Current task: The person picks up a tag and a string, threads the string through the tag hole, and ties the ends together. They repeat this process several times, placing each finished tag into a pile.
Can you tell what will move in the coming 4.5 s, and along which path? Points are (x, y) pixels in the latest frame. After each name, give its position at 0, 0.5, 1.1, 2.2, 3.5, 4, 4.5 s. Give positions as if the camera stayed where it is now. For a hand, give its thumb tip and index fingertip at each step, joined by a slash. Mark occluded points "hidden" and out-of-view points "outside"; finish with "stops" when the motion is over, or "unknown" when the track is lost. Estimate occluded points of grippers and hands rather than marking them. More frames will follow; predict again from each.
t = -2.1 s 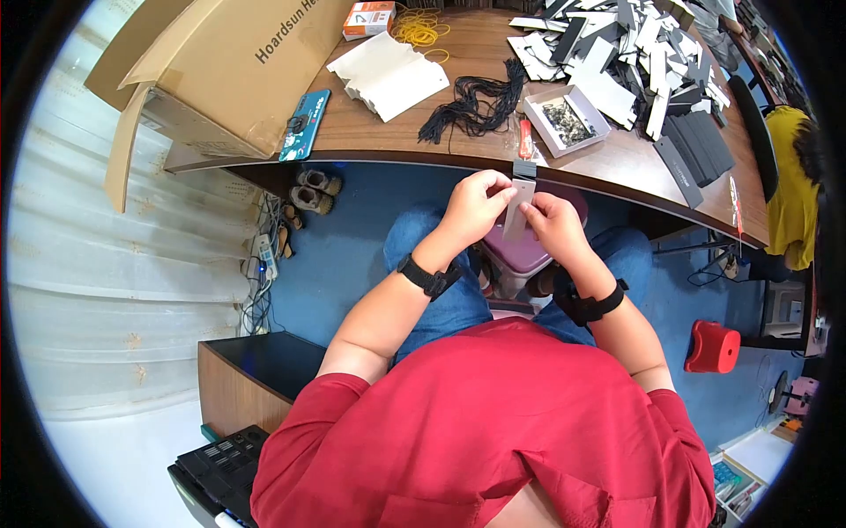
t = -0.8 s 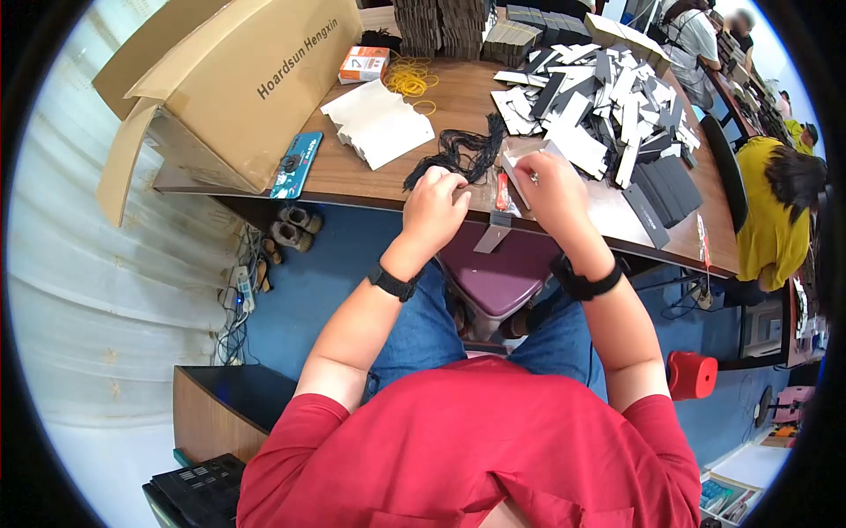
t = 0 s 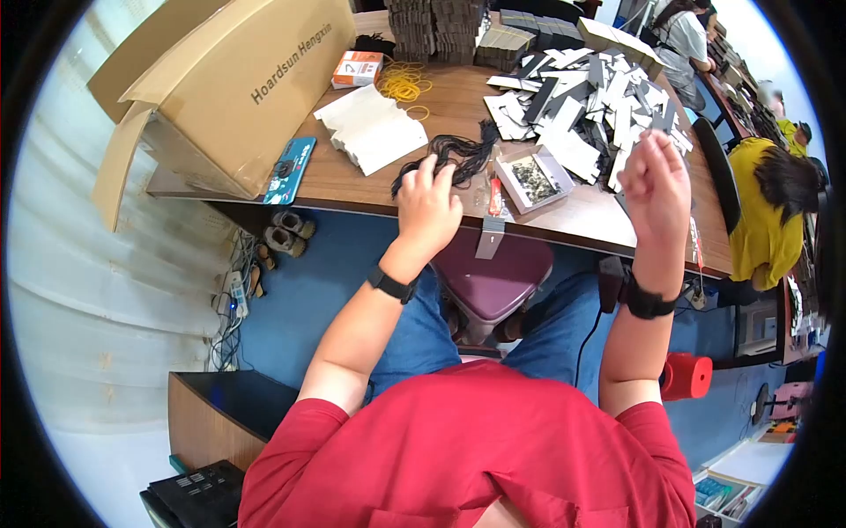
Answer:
black string: hidden (558, 226) (505, 269) (492, 254) (491, 248) (490, 230) (497, 232)
left hand: (454, 197)/(449, 167) (530, 268)/(539, 267) (503, 268)/(504, 270) (490, 255)/(489, 255) (487, 248)/(486, 247) (484, 234)/(485, 232) (487, 236)/(493, 234)
right hand: (646, 142)/(640, 137) (549, 268)/(547, 254) (633, 220)/(643, 208) (543, 177)/(546, 178) (538, 170)/(539, 168) (531, 192)/(524, 183) (509, 226)/(498, 208)

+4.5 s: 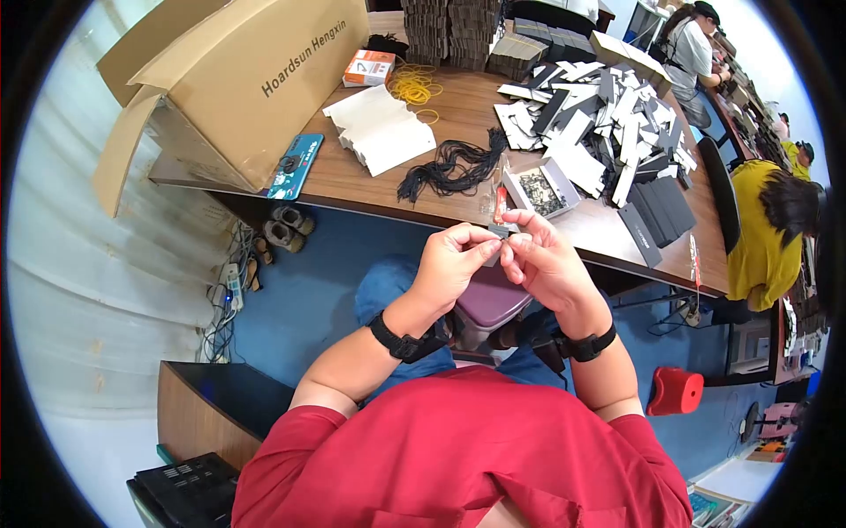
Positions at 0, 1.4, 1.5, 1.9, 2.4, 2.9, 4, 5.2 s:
black string: (502, 242) (496, 248) (482, 261) (462, 245) (480, 293) (504, 260) (509, 269) (512, 279)
left hand: (492, 244)/(498, 243) (487, 250)/(490, 252) (482, 239)/(487, 242) (405, 196)/(406, 199) (480, 248)/(482, 252) (497, 258)/(496, 259) (498, 267)/(496, 267) (509, 284)/(512, 280)
right hand: (515, 236)/(505, 218) (501, 265)/(500, 229) (473, 302)/(459, 271) (518, 291)/(516, 294) (505, 292)/(505, 286) (516, 260)/(519, 257) (519, 270)/(519, 274) (523, 273)/(523, 285)

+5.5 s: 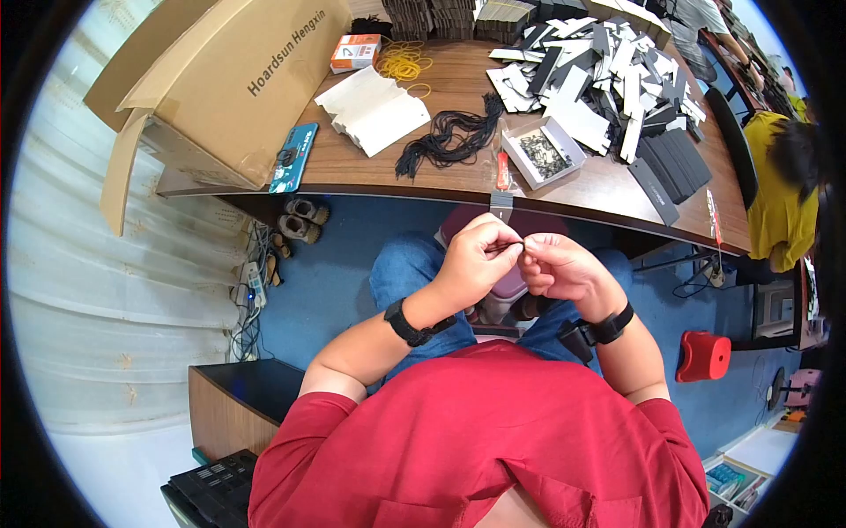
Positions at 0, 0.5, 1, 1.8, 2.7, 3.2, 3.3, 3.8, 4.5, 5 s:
black string: (516, 244) (515, 239) (512, 229) (519, 238) (511, 243) (505, 234) (506, 235) (500, 223) (501, 234) (494, 230)
left hand: (516, 250)/(518, 246) (513, 241)/(514, 237) (507, 229)/(512, 227) (514, 240)/(514, 238) (478, 235)/(477, 236) (500, 232)/(503, 238) (501, 236)/(503, 240) (492, 228)/(488, 227) (498, 235)/(502, 235) (496, 231)/(502, 235)
right hand: (529, 240)/(531, 255) (517, 243)/(523, 242) (524, 240)/(525, 228) (543, 239)/(538, 232) (543, 252)/(542, 238) (509, 240)/(509, 237) (506, 241)/(506, 239) (506, 223)/(506, 226) (512, 231)/(517, 230) (508, 231)/(504, 211)

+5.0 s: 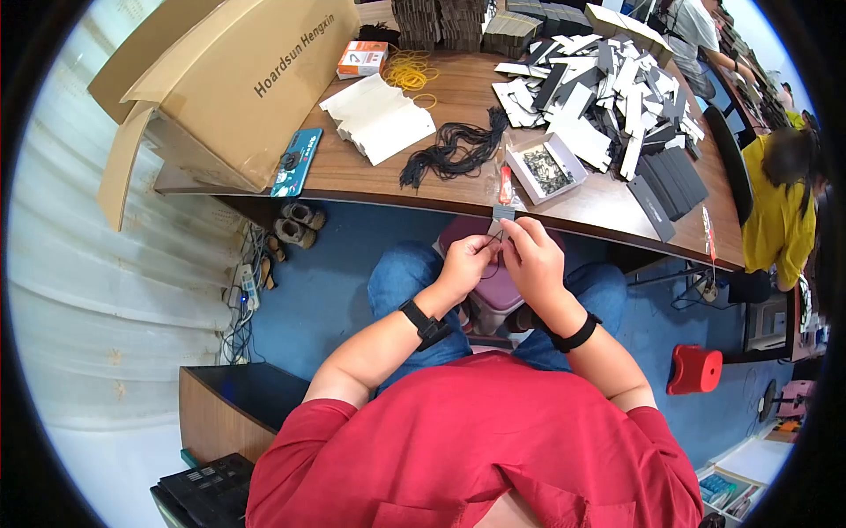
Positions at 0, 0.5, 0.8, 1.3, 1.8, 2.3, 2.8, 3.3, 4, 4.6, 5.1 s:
translucent paper tag: (497, 230) (495, 231) (496, 232) (488, 234) (489, 239) (487, 264) (476, 258) (486, 261) (499, 266) (507, 288) hidden
black card tag: hidden hidden hidden hidden hidden (483, 265) (472, 258) (482, 262) (495, 268) (503, 288) (615, 95)
black string: (496, 243) (496, 245) (493, 243) (492, 260) (488, 263) (497, 250) (489, 253) (483, 260) (533, 248) hidden hidden
left hand: (497, 244)/(503, 248) (497, 245)/(504, 248) (498, 244)/(504, 246) (498, 244)/(503, 249) (494, 252)/(499, 255) (480, 266)/(485, 270) (464, 255)/(470, 256) (482, 258)/(492, 252) (496, 276)/(499, 267) (505, 301)/(502, 290) (383, 157)/(373, 142)
right hand: (510, 245)/(507, 225) (505, 246)/(506, 225) (503, 244)/(507, 220) (506, 237)/(508, 226) (499, 253)/(503, 249) (508, 237)/(508, 238) (517, 251)/(499, 242) (490, 271)/(487, 259) (559, 228)/(565, 226) (512, 297)/(514, 288) (612, 153)/(635, 126)

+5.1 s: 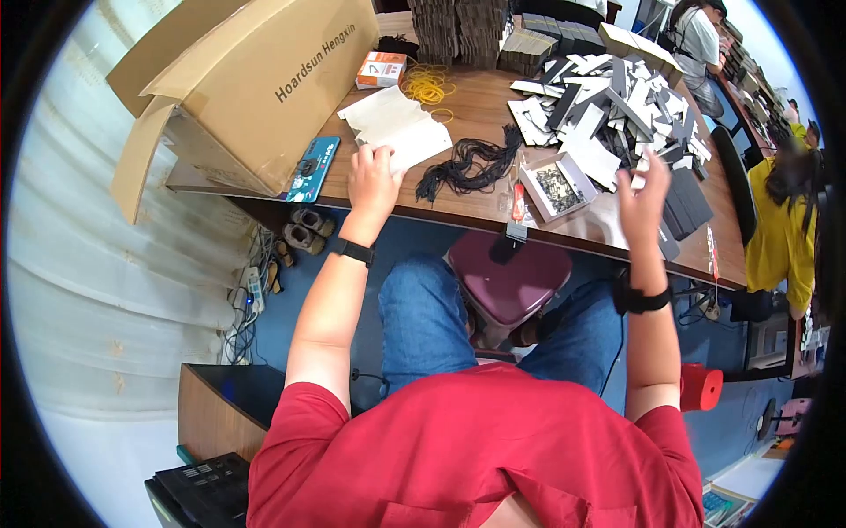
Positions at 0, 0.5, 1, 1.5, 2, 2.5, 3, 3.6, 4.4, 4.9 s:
translucent paper tag: hidden (427, 152) (512, 271) (514, 246) stops
black string: hidden hidden hidden hidden (503, 194) (508, 205) (547, 263) (503, 282) (525, 245) (532, 266)
left hand: (401, 170)/(392, 154) (393, 176)/(391, 179) (477, 265)/(476, 259) (474, 194)/(472, 183) (497, 198)/(494, 195) (483, 212)/(489, 203) (522, 261)/(532, 281) (488, 214)/(505, 218) (519, 252)/(526, 244) (526, 266)/(526, 266)
right hand: (622, 174)/(644, 148) (586, 231)/(589, 213) (515, 273)/(518, 273) (508, 295)/(520, 297) (514, 214)/(507, 211) (537, 205)/(532, 207) (556, 252)/(552, 253) (521, 297)/(521, 297) (533, 250)/(533, 244) (561, 190)/(563, 192)

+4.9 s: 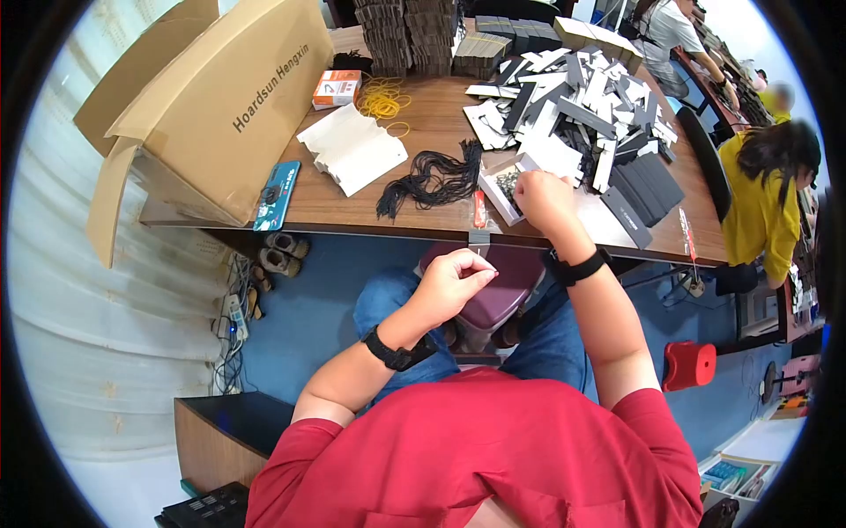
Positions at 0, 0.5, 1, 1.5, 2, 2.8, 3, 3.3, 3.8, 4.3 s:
black string: (496, 272) (484, 257) (478, 246) (481, 249) (481, 257) (441, 274) (437, 252) (450, 250) (473, 259) (485, 257)
left hand: (489, 273)/(491, 272) (480, 257)/(481, 256) (472, 250)/(474, 247) (473, 252)/(476, 252) (477, 257)/(481, 259) (409, 217)/(414, 217) (378, 208)/(383, 209) (387, 217)/(389, 219) (471, 249)/(475, 253) (481, 260)/(482, 260)
right hand: (522, 191)/(524, 193) (525, 182)/(527, 180) (515, 201)/(512, 197) (492, 246)/(481, 225) (486, 261)/(485, 257) (471, 302)/(466, 313) (501, 282)/(492, 290) (518, 278)/(515, 279) (475, 270)/(474, 244) (489, 262)/(495, 258)

